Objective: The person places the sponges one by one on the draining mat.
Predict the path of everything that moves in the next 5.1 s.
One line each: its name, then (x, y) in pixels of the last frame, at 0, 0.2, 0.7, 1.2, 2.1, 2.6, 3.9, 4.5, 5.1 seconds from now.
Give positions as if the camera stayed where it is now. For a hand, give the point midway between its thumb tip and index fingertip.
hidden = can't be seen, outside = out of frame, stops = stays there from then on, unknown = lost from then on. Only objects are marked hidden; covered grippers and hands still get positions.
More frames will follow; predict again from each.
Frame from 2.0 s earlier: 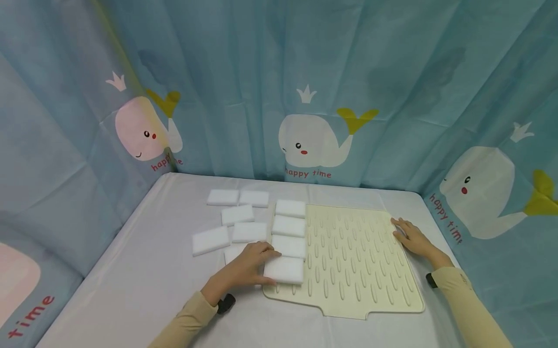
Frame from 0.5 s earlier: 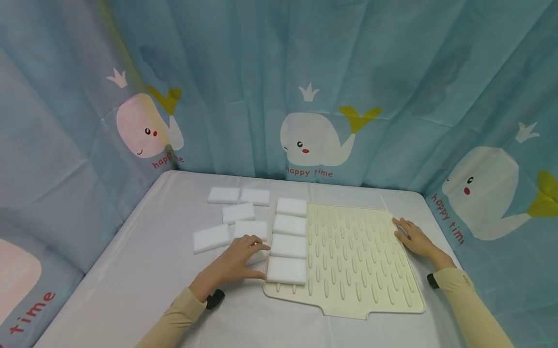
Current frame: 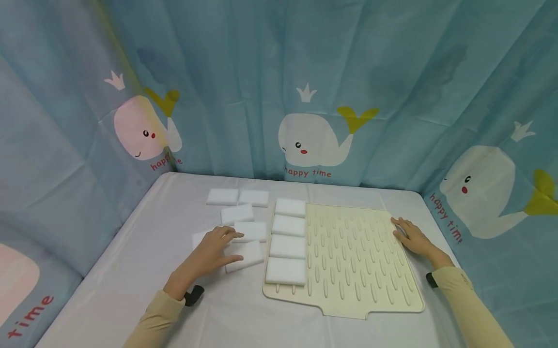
white rectangular sponge: (200, 239) (200, 239) (200, 239) (211, 239) (210, 233) (227, 226) (278, 216) (299, 210) (316, 206)
left hand: (236, 250) (225, 246) (202, 242) (195, 244) (195, 237) (213, 228) (266, 218) (288, 212) (306, 207)

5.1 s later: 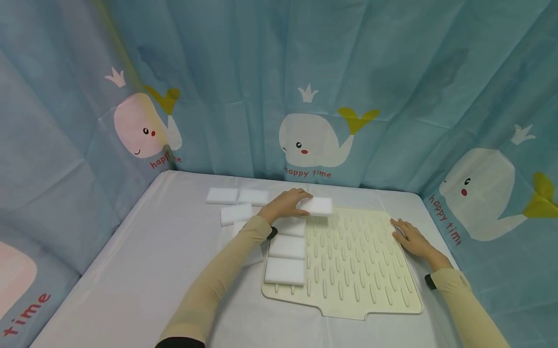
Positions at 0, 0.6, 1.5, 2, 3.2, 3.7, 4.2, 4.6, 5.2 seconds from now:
left hand: (306, 207) (316, 210) (314, 212) (315, 207) (285, 194) (267, 191) (250, 192) (237, 191) (223, 195)

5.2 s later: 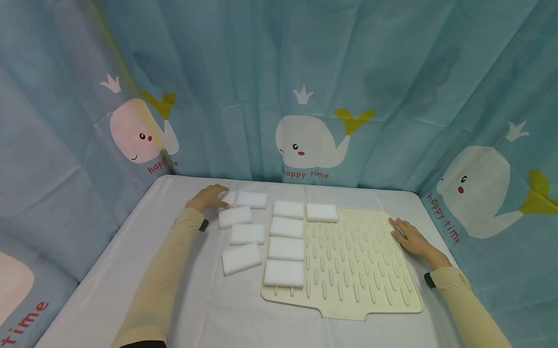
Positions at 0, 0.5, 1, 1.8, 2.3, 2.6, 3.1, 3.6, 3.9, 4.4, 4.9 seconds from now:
white rectangular sponge: (227, 198) (224, 198) (222, 196) (230, 194) (241, 194) (248, 193) (260, 197) (275, 201) (286, 205) (302, 212) (320, 221)
left hand: (221, 198) (214, 199) (213, 196) (223, 193) (234, 194) (240, 194) (253, 197) (268, 201) (279, 205) (298, 213) (314, 222)

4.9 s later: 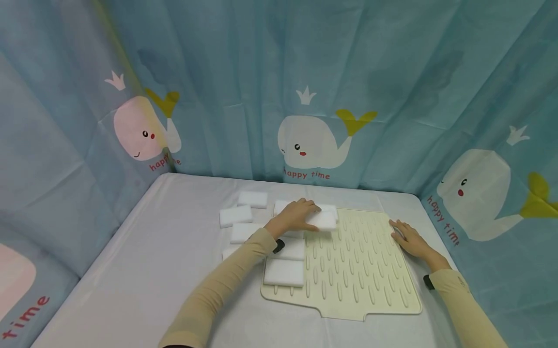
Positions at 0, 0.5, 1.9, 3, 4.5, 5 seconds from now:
left hand: (315, 222) (322, 230) (320, 228) (287, 212) (234, 211) (228, 216)

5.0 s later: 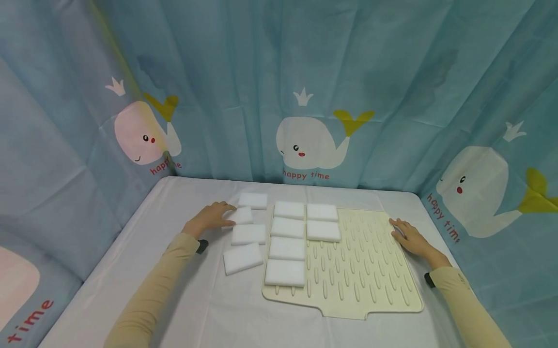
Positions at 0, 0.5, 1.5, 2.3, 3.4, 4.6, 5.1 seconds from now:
white rectangular sponge: (240, 216) (238, 216) (243, 210) (265, 210) (300, 224) (327, 250) (326, 252)
left hand: (228, 218) (225, 218) (232, 212) (255, 212) (291, 226) (318, 252) (318, 255)

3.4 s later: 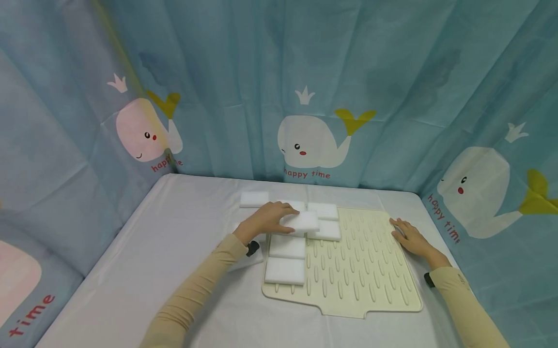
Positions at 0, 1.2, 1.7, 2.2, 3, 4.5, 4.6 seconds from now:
white rectangular sponge: (301, 222) (328, 249) stops
left hand: (292, 225) (318, 251) (318, 253) (318, 253) (306, 239) (255, 203) (253, 202)

